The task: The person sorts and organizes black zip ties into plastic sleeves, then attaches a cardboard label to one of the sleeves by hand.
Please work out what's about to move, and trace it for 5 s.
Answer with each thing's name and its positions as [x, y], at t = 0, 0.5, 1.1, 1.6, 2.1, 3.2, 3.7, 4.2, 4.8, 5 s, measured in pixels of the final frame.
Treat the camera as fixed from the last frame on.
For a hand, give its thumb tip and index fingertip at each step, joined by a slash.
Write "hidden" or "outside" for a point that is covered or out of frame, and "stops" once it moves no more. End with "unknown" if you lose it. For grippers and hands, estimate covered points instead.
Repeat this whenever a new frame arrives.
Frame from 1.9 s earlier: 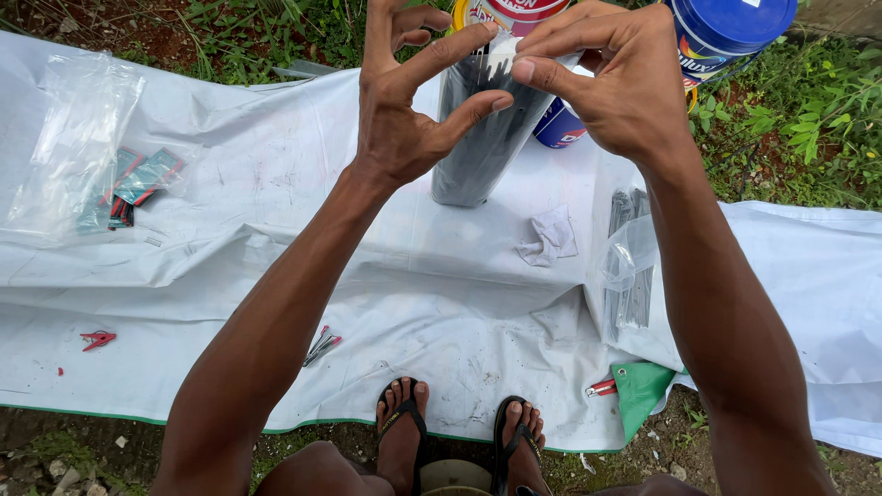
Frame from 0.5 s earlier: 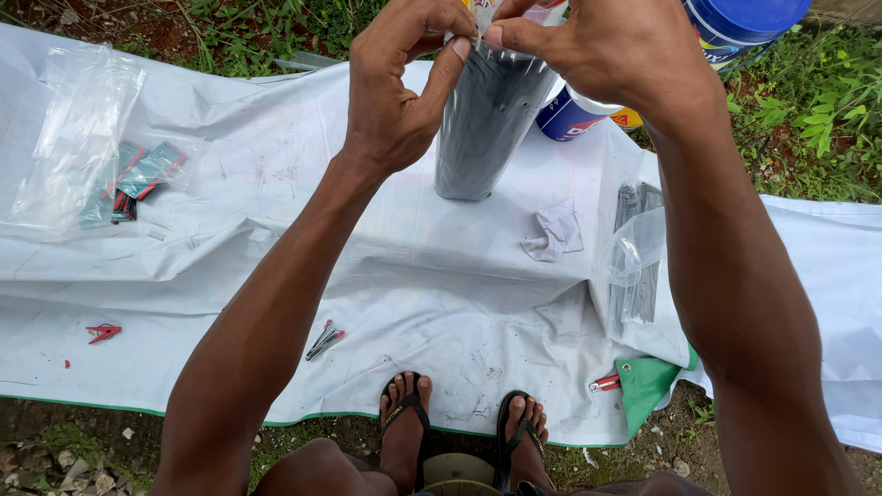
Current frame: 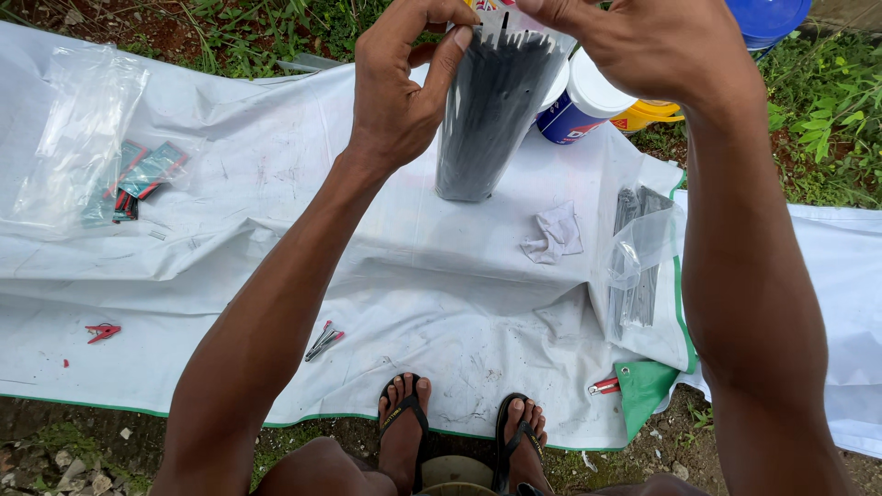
clear sleeve of black zip ties: [489, 114] [483, 110] [479, 107] [501, 101] [504, 91] [446, 195] [458, 212] [470, 213] [479, 229] [477, 231]
teal and red cardboard label: [153, 169] [153, 169] [153, 169] [153, 169] [160, 151] hidden [246, 130] [420, 125] [472, 122] [511, 116]
left hand: [462, 29]/[470, 27] [459, 28]/[465, 12] [450, 26]/[451, 9] [171, 190]/[165, 187] [147, 210]/[134, 198] [156, 207]/[151, 201] [187, 177]/[180, 165] [399, 153]/[378, 108] [422, 128]/[423, 93] [451, 147]/[452, 86]

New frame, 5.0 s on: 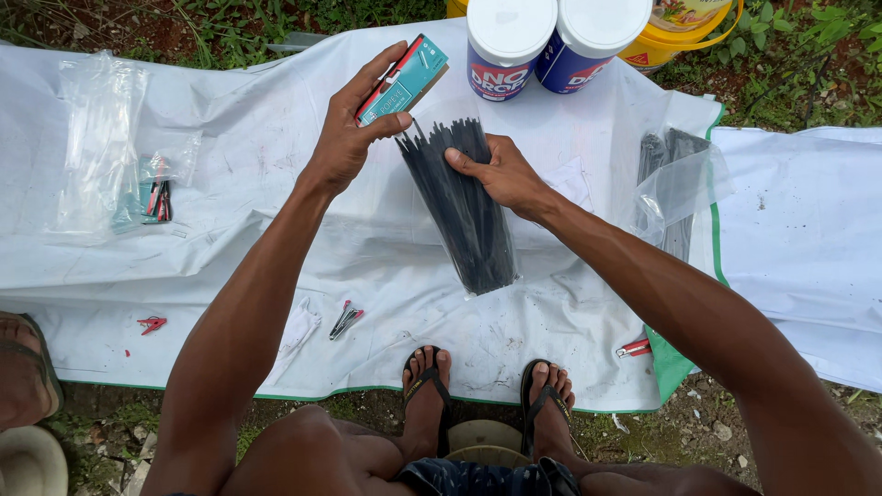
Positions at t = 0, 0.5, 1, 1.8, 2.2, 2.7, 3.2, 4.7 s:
teal and red cardboard label: [402, 83] [421, 92] [415, 85] [424, 97] [435, 110] [435, 115] [441, 114] [428, 119]
left hand: [410, 118]/[404, 49] [426, 129]/[423, 52] [415, 115]/[411, 49] [417, 138]/[420, 71] [427, 147]/[436, 87] [423, 124]/[414, 127] [431, 124]/[423, 132] [442, 114]/[437, 116]
right hand: [447, 151]/[446, 158] [442, 150]/[440, 158] [437, 160]/[436, 168] [438, 146]/[436, 163] [436, 146]/[428, 158] [436, 146]/[435, 161] [443, 143]/[434, 147] [460, 102]/[474, 122]

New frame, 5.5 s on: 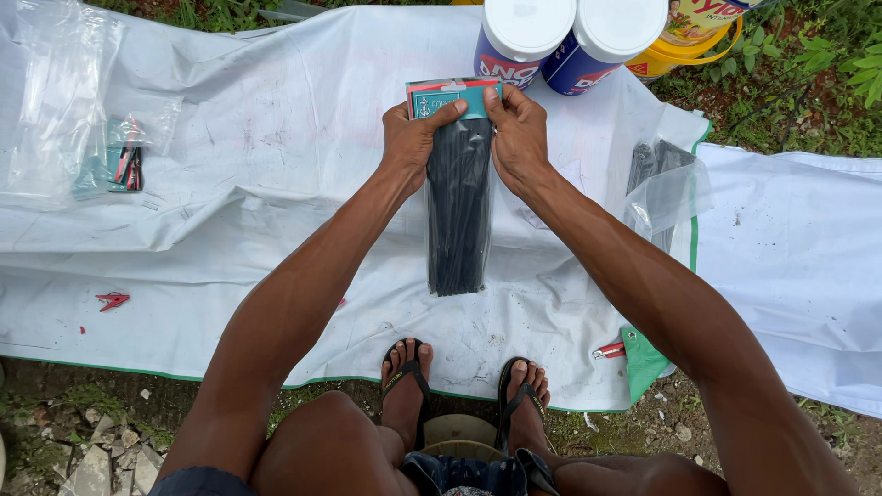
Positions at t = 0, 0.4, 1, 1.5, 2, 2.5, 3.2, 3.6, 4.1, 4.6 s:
clear sleeve of black zip ties: [458, 194] [453, 191] [452, 192] [452, 194] [452, 195] [436, 186] [437, 185] [430, 183] stops
teal and red cardboard label: [453, 99] [445, 94] [446, 98] [451, 100] [450, 100] [426, 91] [430, 86] [430, 88] [444, 89] [437, 86]
small metal stapler with pink tip: hidden hidden hidden hidden hidden hidden [350, 326] outside [497, 6] [481, 35]
left hand: [465, 104]/[452, 101] [458, 101]/[446, 96] [462, 100]/[446, 105] [455, 100]/[442, 103] [458, 105]/[449, 110] [432, 102]/[427, 105] [438, 88]/[426, 102] [437, 94]/[430, 98] [448, 96]/[444, 95] [445, 94]/[440, 95]
right hand: [487, 87]/[478, 93] [477, 91]/[476, 92] [462, 118]/[469, 112] [478, 100]/[479, 111] [476, 101]/[490, 123] [363, 317]/[378, 313] [367, 342]/[378, 326] outside [500, 11]/[492, 12] [477, 41]/[477, 44]

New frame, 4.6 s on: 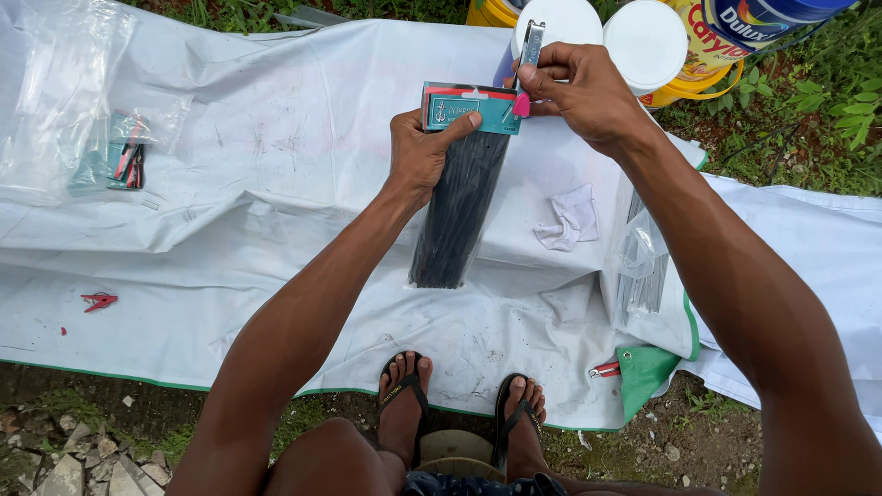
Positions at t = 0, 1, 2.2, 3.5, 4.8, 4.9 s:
small metal stapler with pink tip: [528, 66] [527, 69] [480, 68] [503, 66] stops
left hand: [479, 117]/[472, 117] [484, 119]/[476, 121] [499, 127]/[473, 141] [490, 118]/[482, 120] stops
right hand: [517, 69]/[514, 71] [516, 69]/[520, 81] [464, 64]/[473, 80] [489, 66]/[492, 75] [490, 75]/[492, 75] [489, 74]/[489, 71]

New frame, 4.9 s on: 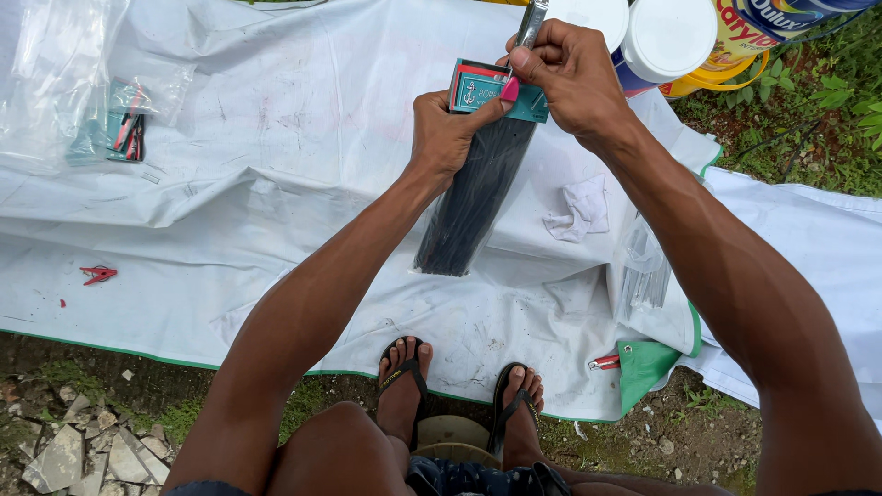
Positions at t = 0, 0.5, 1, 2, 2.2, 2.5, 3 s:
clear sleeve of black zip ties: [475, 180] [474, 175] [429, 143] [257, 131] stops
teal and red cardboard label: [499, 92] [498, 85] [411, 24] [295, 47] stops
small metal stapler with pink tip: [524, 48] [536, 11] [503, 146] [387, 224] [400, 227] [316, 280] [318, 322]
left hand: [510, 100]/[501, 103] [504, 99]/[494, 100] [413, 22]/[411, 31] [394, 147]/[377, 169] [411, 197]/[405, 208] [331, 279]/[315, 291] [361, 297]/[343, 297]
right hand: [509, 53]/[509, 50] [532, 7]/[528, 7] [500, 137]/[495, 151] [387, 228]/[397, 222] [398, 243]/[408, 224] [519, 213]/[513, 205] [721, 195]/[715, 194]

